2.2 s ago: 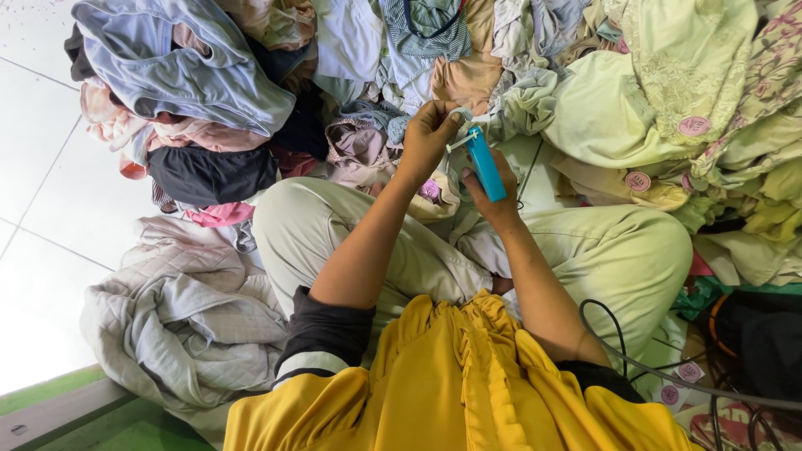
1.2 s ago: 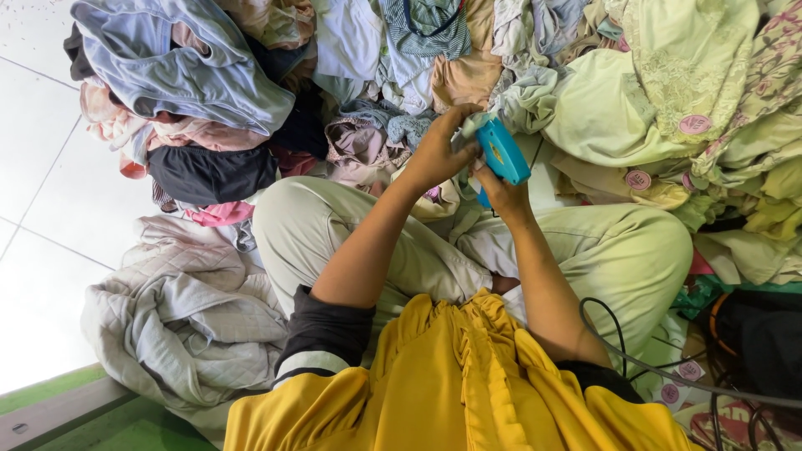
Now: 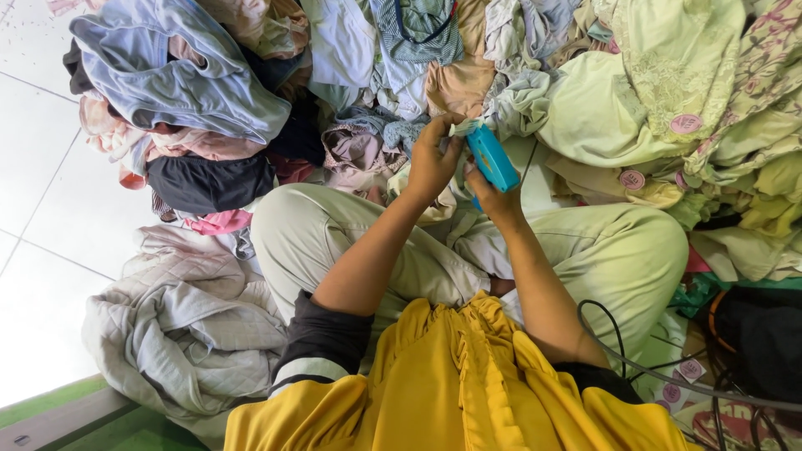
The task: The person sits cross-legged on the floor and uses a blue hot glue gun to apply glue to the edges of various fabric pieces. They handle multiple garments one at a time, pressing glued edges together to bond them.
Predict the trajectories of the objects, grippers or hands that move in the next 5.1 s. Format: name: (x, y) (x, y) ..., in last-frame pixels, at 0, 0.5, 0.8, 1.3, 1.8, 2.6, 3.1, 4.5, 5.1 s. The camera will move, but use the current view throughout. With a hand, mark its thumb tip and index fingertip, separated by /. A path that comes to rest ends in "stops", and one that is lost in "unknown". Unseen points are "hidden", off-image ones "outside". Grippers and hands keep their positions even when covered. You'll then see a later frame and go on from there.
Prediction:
blue gun tool: (493, 159) (488, 155) (513, 144) (469, 179) (437, 179) (457, 195) (498, 168) (530, 151) (567, 150)
pale green lace-trimmed garment: (462, 194) (439, 151) (443, 144) (429, 141) (637, 10) (650, 82) stops
striped garment with navy trim: (420, 29) (420, 29) (420, 29) (420, 29) (420, 29) (386, 26) (439, 136) (448, 154) (447, 148)
left hand: (457, 137)/(460, 119) (427, 118)/(428, 111) (391, 115)/(391, 114) (401, 156)/(392, 127) (756, 69)/(754, 64) (393, 100)/(388, 84) (453, 100)/(453, 100) (426, 138)/(431, 139) (383, 123)/(355, 121)
right hand: (471, 158)/(472, 171) (461, 174)/(466, 178) (478, 158)/(486, 150) (445, 208)/(455, 180) (445, 219)/(448, 198) (460, 219)/(466, 196) (481, 173)/(469, 156) (528, 160)/(518, 135) (568, 158)/(547, 151)

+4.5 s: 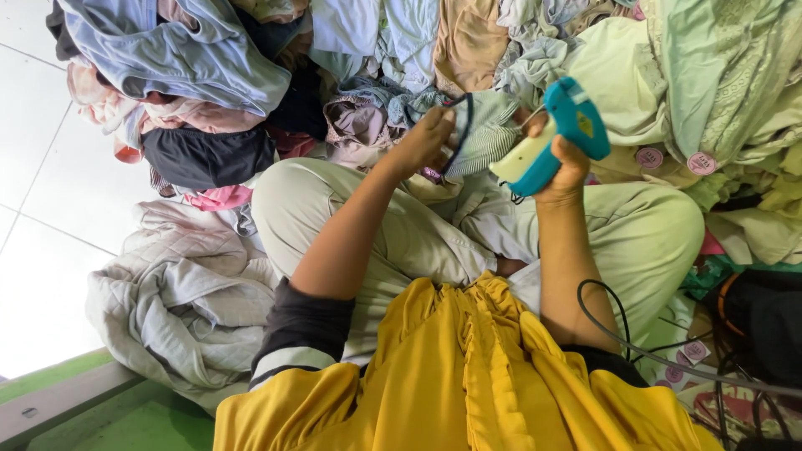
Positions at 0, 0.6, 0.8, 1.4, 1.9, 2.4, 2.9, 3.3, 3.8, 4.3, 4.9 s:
blue gun tool: (568, 129) (607, 129) (611, 124) (612, 120) (501, 133) (473, 144) (470, 144) (473, 145) (473, 147) (480, 138) (486, 135)
striped garment with navy trim: (482, 132) (472, 126) (466, 122) (483, 127) (442, 135) (435, 125) (430, 124) (413, 133) (412, 126) (413, 120) (416, 142)
left hand: (452, 114)/(456, 115) (405, 98)/(374, 95) (391, 95)/(379, 88) (427, 102)/(430, 105) (427, 104)/(429, 103) (428, 103)/(435, 101) (436, 104)/(434, 102) (447, 98)/(447, 93) (447, 102)/(447, 96) (449, 102)/(444, 81) (447, 109)/(461, 92)
right hand: (565, 140)/(555, 112) (608, 137)/(584, 129) (616, 126)/(594, 119) (580, 109)/(590, 102) (467, 145)/(470, 138) (451, 161)/(460, 144) (449, 158)/(457, 147) (442, 150)/(454, 136) (449, 148)/(462, 137) (458, 156)/(463, 146) (454, 143)/(466, 144)

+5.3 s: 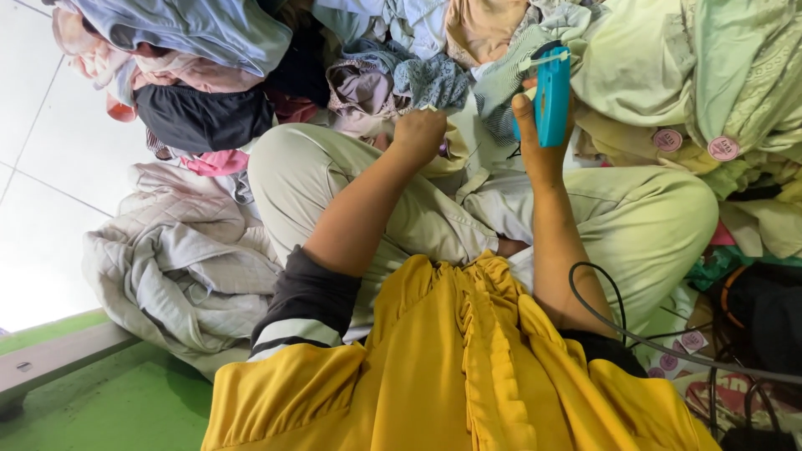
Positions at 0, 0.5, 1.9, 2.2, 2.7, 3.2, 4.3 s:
blue gun tool: (550, 95) (528, 94) (481, 119) (486, 114) (488, 114) (495, 112) (511, 110)
striped garment with navy trim: (504, 85) (477, 71) (450, 94) (452, 91) (454, 92) (457, 97) (474, 104)
round pink tag: hidden hidden (447, 47) (458, 51) (463, 53) (467, 65) hidden
left hand: (432, 138)/(436, 128) (439, 123)/(438, 131) (440, 39)/(452, 43) (458, 56)/(459, 47) (464, 61)/(458, 54) (468, 69)/(466, 62) (465, 81)/(479, 69)
right hand: (519, 96)/(530, 85) (495, 99)/(505, 89) (453, 123)/(472, 103) (460, 120)/(479, 101) (463, 121)/(478, 106) (466, 120)/(479, 113) (489, 110)/(495, 130)

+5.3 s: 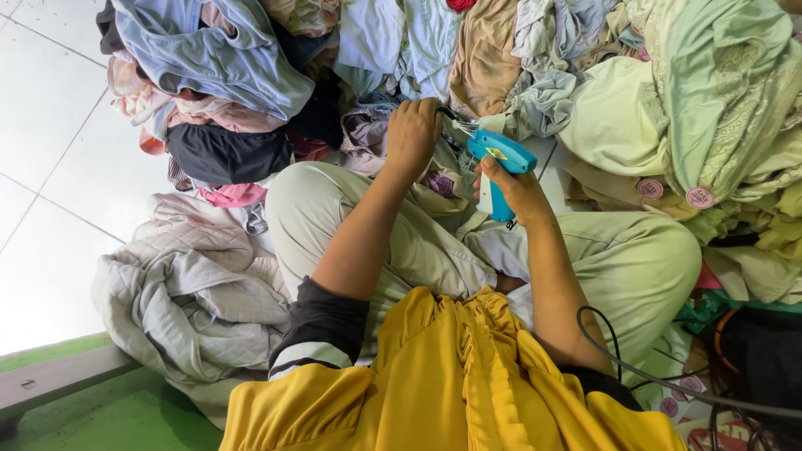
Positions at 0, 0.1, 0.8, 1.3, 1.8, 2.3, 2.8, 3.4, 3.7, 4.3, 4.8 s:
blue gun tool: (501, 158) (509, 157) (465, 205) (443, 207) (463, 210) (481, 186) (526, 162) (575, 159) (601, 155) (560, 151) (541, 152)
striped garment with navy trim: (456, 140) (449, 136) (444, 131) (728, 61) stops
off-white garment: (544, 101) (544, 101) (544, 101) (544, 101) (544, 101) (496, 72) (461, 73) (501, 140) (493, 140) (470, 138) (477, 138)
left hand: (440, 115)/(436, 107) (418, 111)/(416, 107) (402, 77)/(400, 78) (656, 159)/(731, 155) (482, 142)/(485, 138) (474, 32)/(472, 43) (449, 23)/(470, 39) (466, 170)/(467, 153) (430, 129)/(433, 118) (395, 89)/(394, 88) (410, 119)/(421, 111)
right hand: (475, 166)/(475, 177) (479, 157)/(475, 167) (464, 227)/(473, 215) (463, 231)/(467, 211) (468, 229)/(467, 205) (475, 207)/(469, 195) (504, 170)/(496, 163) (559, 151)/(549, 125) (579, 156)/(577, 141) (528, 157)/(542, 144) (517, 160)/(530, 146)

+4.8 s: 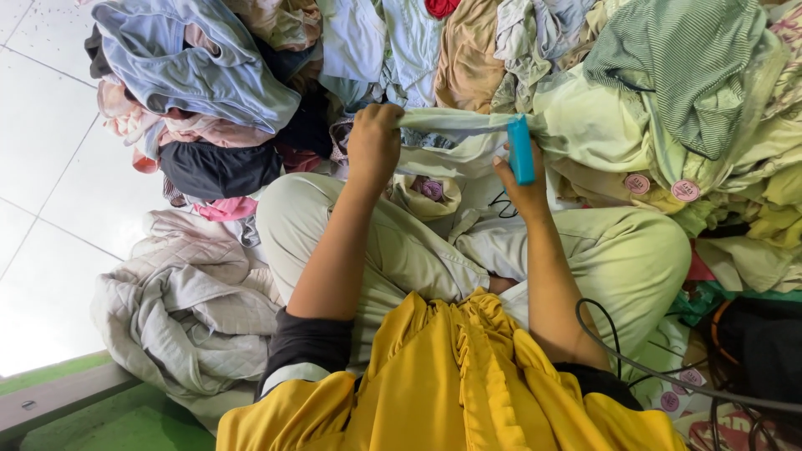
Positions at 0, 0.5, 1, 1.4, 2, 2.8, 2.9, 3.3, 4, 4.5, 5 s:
blue gun tool: (520, 150) (533, 148) (505, 159) (515, 161) (565, 143) (632, 151) (624, 151) (579, 152) (580, 151) (516, 195) (558, 173)
off-white garment: (454, 140) (419, 142) (446, 154) (453, 158) (468, 166) (467, 120) (459, 116) (470, 138) (473, 139) (450, 154) (489, 154)
left hand: (390, 124)/(399, 116) (361, 108)/(372, 114) (455, 169)/(464, 155) (456, 163)/(460, 171) (449, 162)/(452, 169) (377, 57)/(382, 66) (367, 46)/(371, 58) (421, 144)/(418, 127) (413, 140)/(414, 136) (427, 128)/(412, 128) (490, 161)/(492, 164)
right hand: (497, 159)/(510, 145) (503, 157)/(514, 141) (481, 167)/(479, 157) (488, 177)/(485, 163) (547, 152)/(537, 141) (609, 147)/(608, 138) (599, 144)/(600, 135) (549, 145)/(558, 140) (546, 147)/(563, 137) (491, 219)/(490, 186) (519, 175)/(524, 162)

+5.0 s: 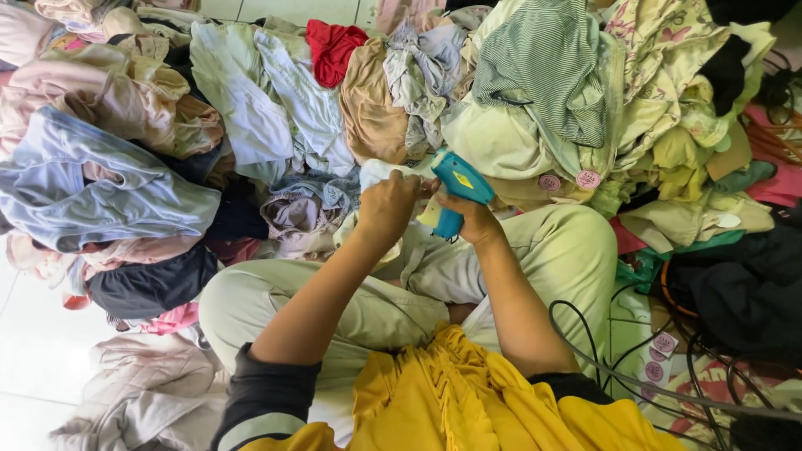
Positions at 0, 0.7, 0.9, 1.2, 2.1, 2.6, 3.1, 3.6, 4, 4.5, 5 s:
blue gun tool: (460, 184) (443, 182) (461, 176) (450, 177) (471, 172) (460, 184) (537, 157) (463, 162) (464, 157) (424, 179) (423, 186)
off-white garment: (395, 185) (385, 187) (396, 192) (379, 183) (384, 154) (375, 171) (400, 166) (392, 188) (399, 187) (381, 182) (383, 178)
left hand: (404, 189)/(406, 191) (321, 197)/(325, 182) (352, 204)/(351, 196) (329, 163)/(336, 166) (303, 129)/(304, 127) (328, 118)/(326, 122) (328, 134)/(325, 158) (324, 177)/(308, 179) (344, 193)/(337, 183) (337, 176)/(332, 174) (340, 163)/(339, 163)
right hand: (427, 195)/(430, 183) (423, 192)/(433, 184) (436, 184)/(461, 147) (431, 181)/(445, 156) (449, 174)/(482, 140) (429, 196)/(435, 181) (498, 145)/(514, 126) (439, 164)/(449, 156) (441, 163)/(445, 157) (396, 193)/(402, 185) (399, 203)/(403, 193)

